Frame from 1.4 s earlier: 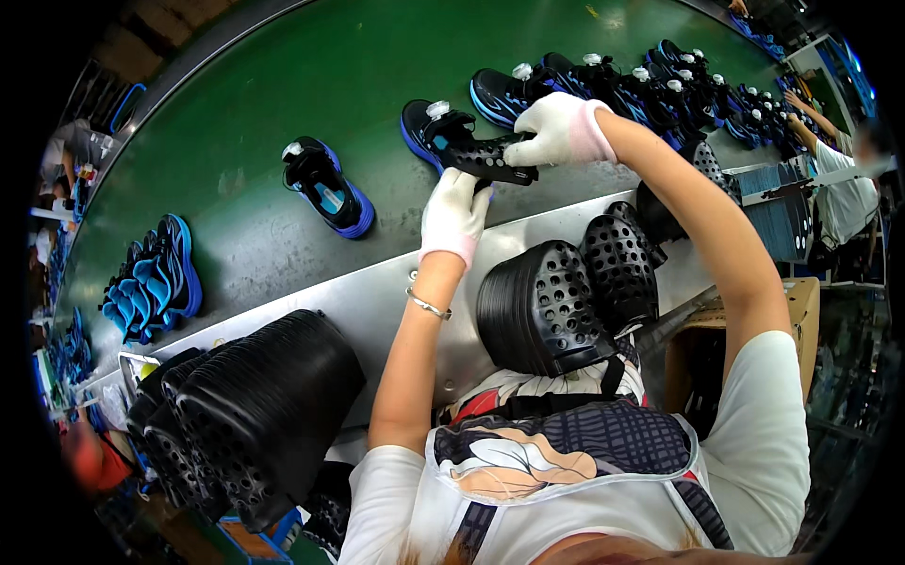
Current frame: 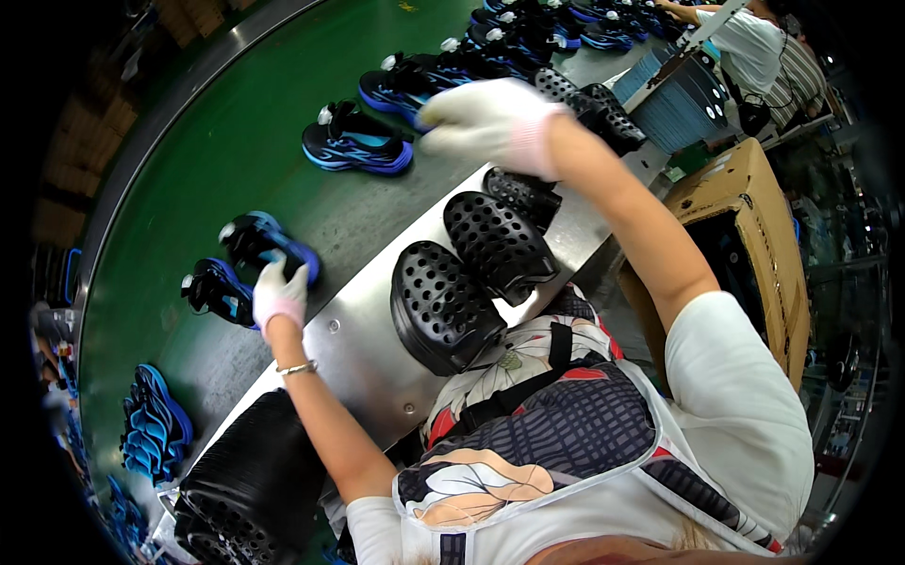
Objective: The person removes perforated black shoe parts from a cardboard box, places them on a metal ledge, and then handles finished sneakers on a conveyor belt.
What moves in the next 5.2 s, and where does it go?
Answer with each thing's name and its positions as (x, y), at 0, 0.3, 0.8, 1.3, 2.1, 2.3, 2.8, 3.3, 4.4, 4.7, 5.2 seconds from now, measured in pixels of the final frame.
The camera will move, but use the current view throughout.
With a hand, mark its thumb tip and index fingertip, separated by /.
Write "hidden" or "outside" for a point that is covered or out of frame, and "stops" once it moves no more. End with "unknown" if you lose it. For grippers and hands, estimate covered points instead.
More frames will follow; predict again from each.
black and blue sneaker: (270, 247) (255, 266) (232, 299) stops
black and blue sneaker: (356, 144) (356, 144) (346, 153) (348, 192) (343, 199) (340, 201) (337, 205) (332, 211) (305, 215) stops
perforated black shoe insert: hidden (560, 100) (560, 100) (560, 100) (560, 100) (560, 100) (560, 100) (572, 104) (324, 282) (328, 255) (318, 218)
left hand: (302, 268)/(284, 263) (276, 264)/(254, 252) (380, 175)/(365, 159) (375, 216)/(364, 212) (366, 223)/(356, 219) (364, 224)/(354, 219) (359, 230)/(351, 224) (353, 237)/(345, 231) (255, 254)/(291, 252) (296, 261)/(310, 250) (363, 244)/(351, 233)
right hand: (430, 141)/(436, 127) (589, 119)/(589, 84) (585, 135)/(571, 85) (577, 131)/(585, 96) (582, 112)/(601, 107) (569, 111)/(586, 86) (577, 127)/(585, 92) (592, 119)/(606, 98) (350, 289)/(372, 254) (354, 256)/(373, 228) (334, 212)/(338, 203)

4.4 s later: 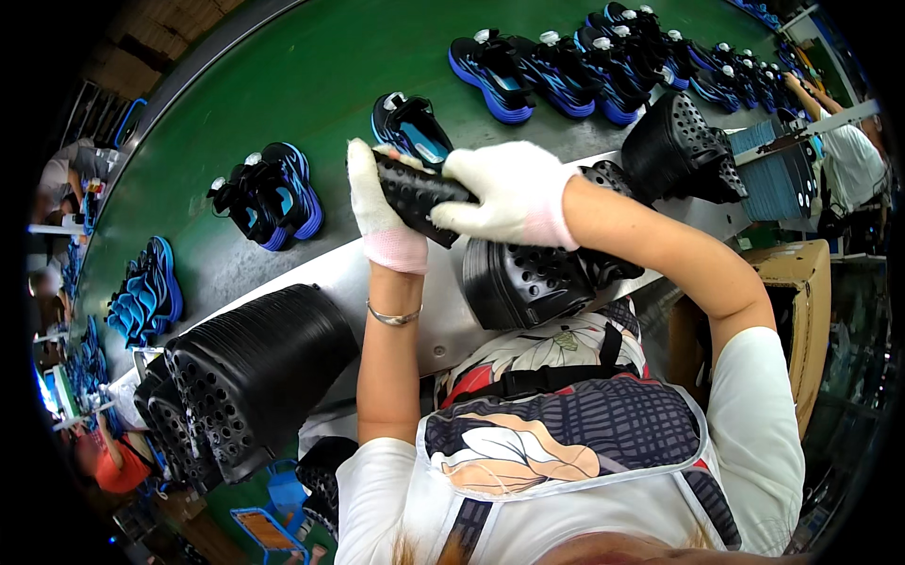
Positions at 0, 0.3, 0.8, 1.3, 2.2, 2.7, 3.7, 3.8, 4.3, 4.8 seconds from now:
black and blue sneaker: (412, 130) (412, 130) (404, 132) (401, 141) (365, 152) (340, 154) stops
black and blue sneaker: (491, 78) (491, 78) (491, 78) (491, 78) (491, 78) (491, 78) (491, 78) (491, 78) (462, 92) (459, 116)
perforated black shoe insert: (417, 195) (425, 173) (422, 136) hidden hidden hidden hidden hidden hidden hidden
perforated black shoe insert: hidden hidden hidden hidden (729, 170) (727, 167) (471, 126) (470, 123) (504, 106) hidden
left hand: (351, 142)/(390, 154) (385, 168)/(400, 165) (455, 179)/(446, 165) (457, 190)/(445, 187) (367, 188)/(356, 154) (416, 177)/(404, 145) (454, 120)/(476, 113) (452, 114)/(480, 112) (489, 137)/(487, 113) (502, 159)/(494, 149)
right hand: (444, 212)/(473, 189) (454, 183)/(480, 165) (439, 137)/(444, 131) (407, 140)/(417, 144) (741, 201)/(749, 189) (732, 207)/(739, 186) (503, 160)/(528, 147) (496, 144)/(527, 146) (524, 111)/(554, 113) (466, 123)/(484, 120)

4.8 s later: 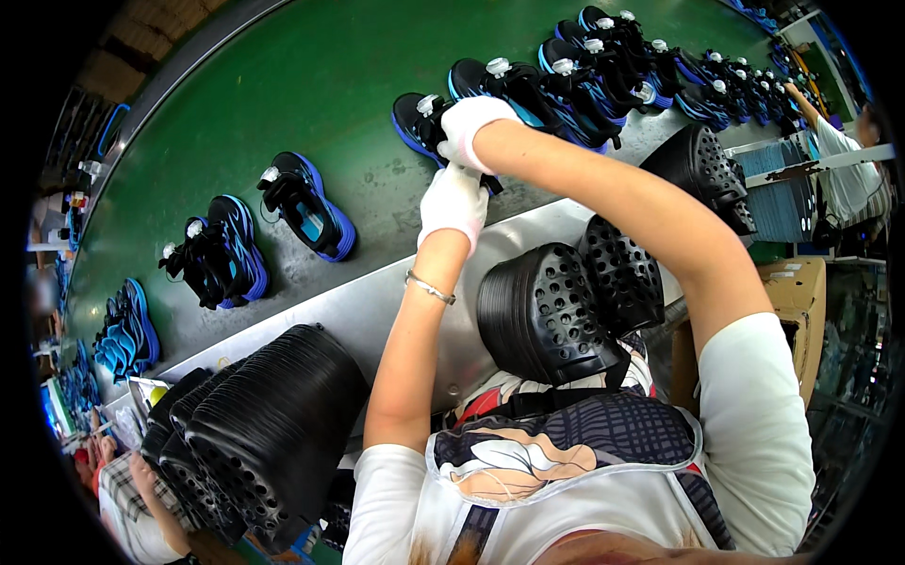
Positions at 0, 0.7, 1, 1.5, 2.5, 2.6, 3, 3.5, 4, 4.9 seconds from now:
black and blue sneaker: (433, 134) (444, 142) (363, 167) (356, 184) stops
black and blue sneaker: (495, 93) (495, 93) (495, 93) (487, 110) (490, 132) (490, 132) (490, 132) (460, 147) (457, 149) (371, 177)
perforated black shoe insert: (711, 161) (711, 161) (708, 162) (703, 163) (534, 192) (494, 194) (479, 192) (482, 147) hidden hidden
left hand: (486, 184)/(475, 171) (461, 183)/(440, 183) (382, 201)/(363, 178) (531, 148)/(517, 116) (447, 121)/(494, 113) (422, 132)/(480, 121) (432, 153)/(452, 159) (505, 191)/(497, 177) (507, 200)/(492, 197) (379, 215)/(363, 187)
right hand: (445, 150)/(463, 142) (465, 161)/(469, 151) (684, 149)/(678, 136) (705, 192)/(719, 162) (579, 222)/(573, 166) (534, 222)/(532, 174) (512, 205)/(529, 190) (501, 151)/(516, 139) (477, 164)/(486, 160) (738, 212)/(740, 207)

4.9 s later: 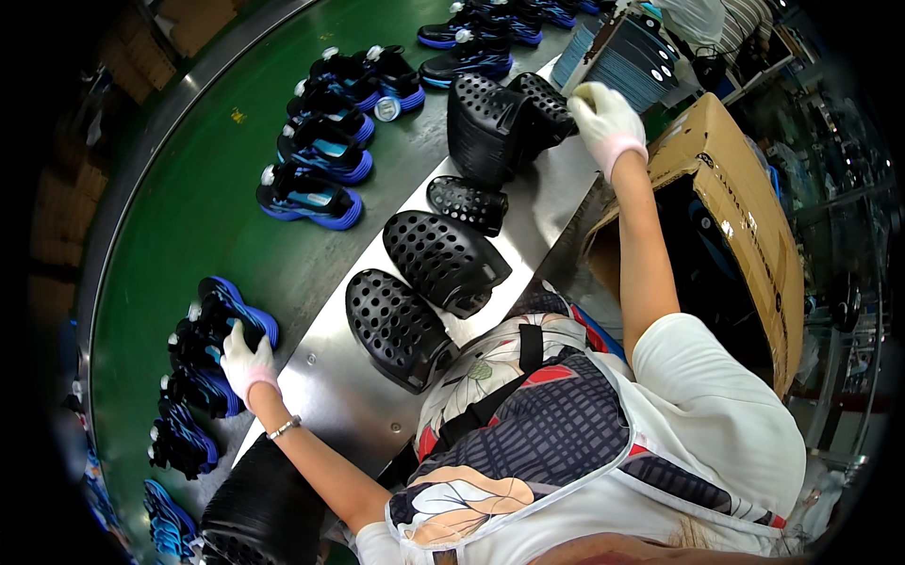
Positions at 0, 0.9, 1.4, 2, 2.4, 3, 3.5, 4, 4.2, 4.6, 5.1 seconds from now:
black and blue sneaker: (238, 312) (217, 339) stops
black and blue sneaker: (310, 198) (292, 231) (275, 242) (245, 263) (265, 251) (272, 248) (277, 253) (249, 282) (235, 292) (225, 307) (225, 307)
black and blue sneaker: (325, 153) (325, 153) (325, 153) (325, 153) (325, 153) (325, 153) (325, 153) (325, 153) (325, 153) (300, 182) (286, 227)
perforated black shoe insert: (543, 100) (574, 96) (289, 266) (278, 283) (285, 262) (266, 257) hidden hidden hidden hidden hidden
left hand: (261, 339)/(237, 324) (322, 243)/(311, 240) (279, 283)/(288, 219) (275, 276)/(292, 254) (334, 267)/(315, 256) (329, 262)/(319, 256) (336, 265)/(330, 269) (282, 287)/(269, 291) (260, 286)/(242, 281) (329, 200)/(314, 183) (306, 244)/(300, 234)
right hand: (565, 101)/(568, 93) (576, 134)/(593, 115) (369, 287)/(352, 243) (313, 281)/(336, 252) (307, 237)/(334, 208) (284, 248)/(301, 227) (270, 251)/(281, 259) (329, 215)/(328, 199) (465, 86)/(467, 79) (533, 120)/(531, 83) (541, 125)/(540, 88)

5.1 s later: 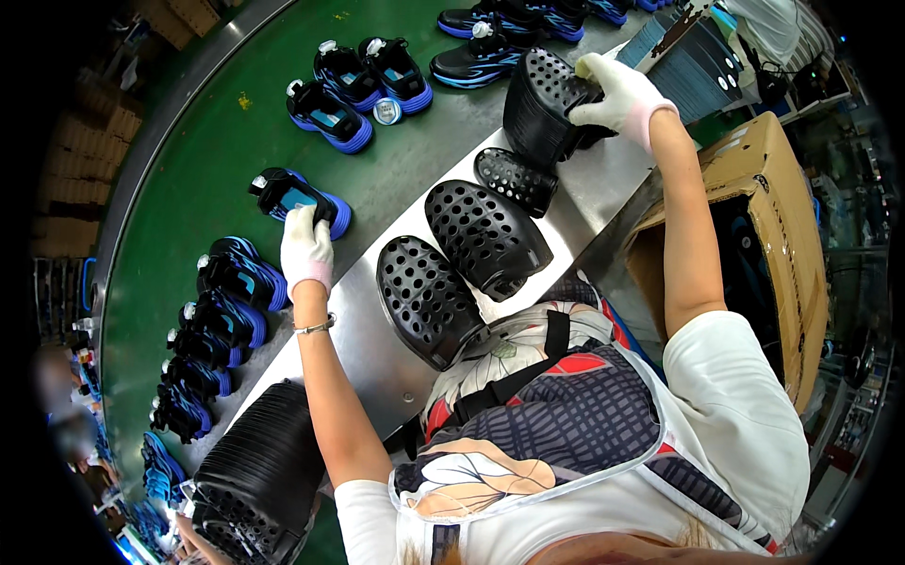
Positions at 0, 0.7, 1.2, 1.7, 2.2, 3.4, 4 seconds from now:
black and blue sneaker: (301, 202) (303, 190) (303, 190) (303, 190) (303, 190) (281, 219) (289, 222)
perforated black shoe insert: (557, 83) (557, 83) (570, 85) (589, 98) (516, 95) hidden hidden
left hand: (322, 219)/(317, 208) (356, 183)/(332, 153) (539, 76)/(515, 75) (563, 98)/(531, 93) (460, 41)/(497, 54) (341, 234)/(328, 230) (347, 233)/(339, 240)
right hand: (579, 112)/(581, 70) (576, 102)/(574, 62) (585, 123)/(590, 88) (594, 146)/(599, 106) (543, 188)/(532, 97) (302, 220)/(312, 206) (281, 221)/(294, 215)

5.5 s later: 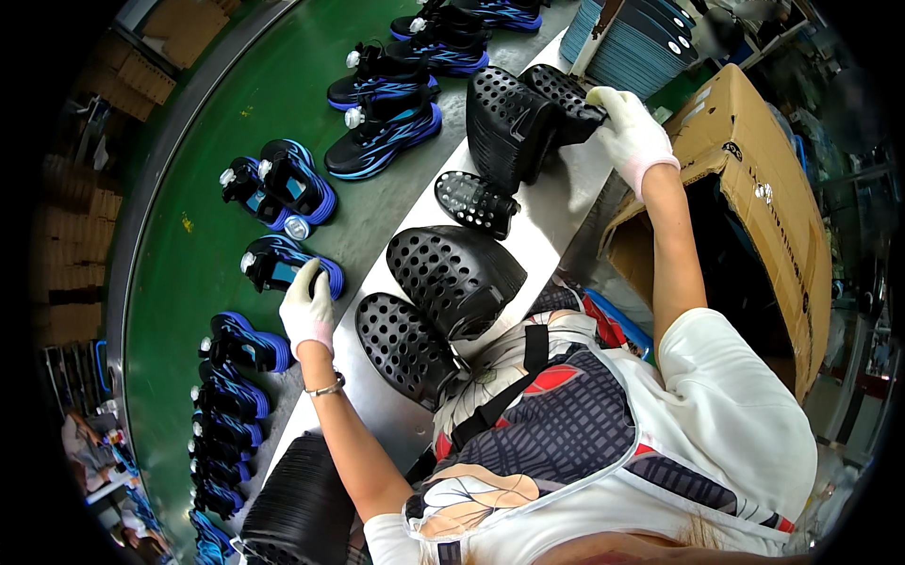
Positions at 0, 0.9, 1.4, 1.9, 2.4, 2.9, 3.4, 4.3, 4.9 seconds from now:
black and blue sneaker: (291, 266) (238, 360) stops
black and blue sneaker: (256, 194) (256, 194) (256, 194) (256, 194) (284, 268) (280, 273) (282, 275) (248, 311) (248, 311)
black and blue sneaker: (251, 197) (251, 197) (251, 197) (251, 197) (251, 197) (251, 197) (251, 197) (251, 197) (288, 256)
black and blue sneaker: (297, 179) (297, 179) (297, 179) (297, 179) (297, 179) (297, 179) (297, 179) (297, 179) (327, 220)
perforated black shoe insert: (563, 96) (345, 249) (300, 317) (314, 281) (287, 272) hidden hidden hidden hidden
left hand: (321, 276)/(316, 266) (299, 304)/(295, 249) (280, 335)/(276, 307) (311, 308)/(307, 299) (328, 278)/(320, 278) (332, 282)/(327, 279) (337, 281)/(335, 286) (302, 243)/(273, 221) (352, 240)/(337, 241)
right hand: (605, 127)/(591, 100) (425, 247)/(382, 235) (332, 346)/(339, 303) (318, 310)/(339, 278) (285, 283)/(297, 259) (285, 289)/(298, 267) (279, 292)/(290, 283) (516, 130)/(501, 108) (580, 124)/(572, 81)

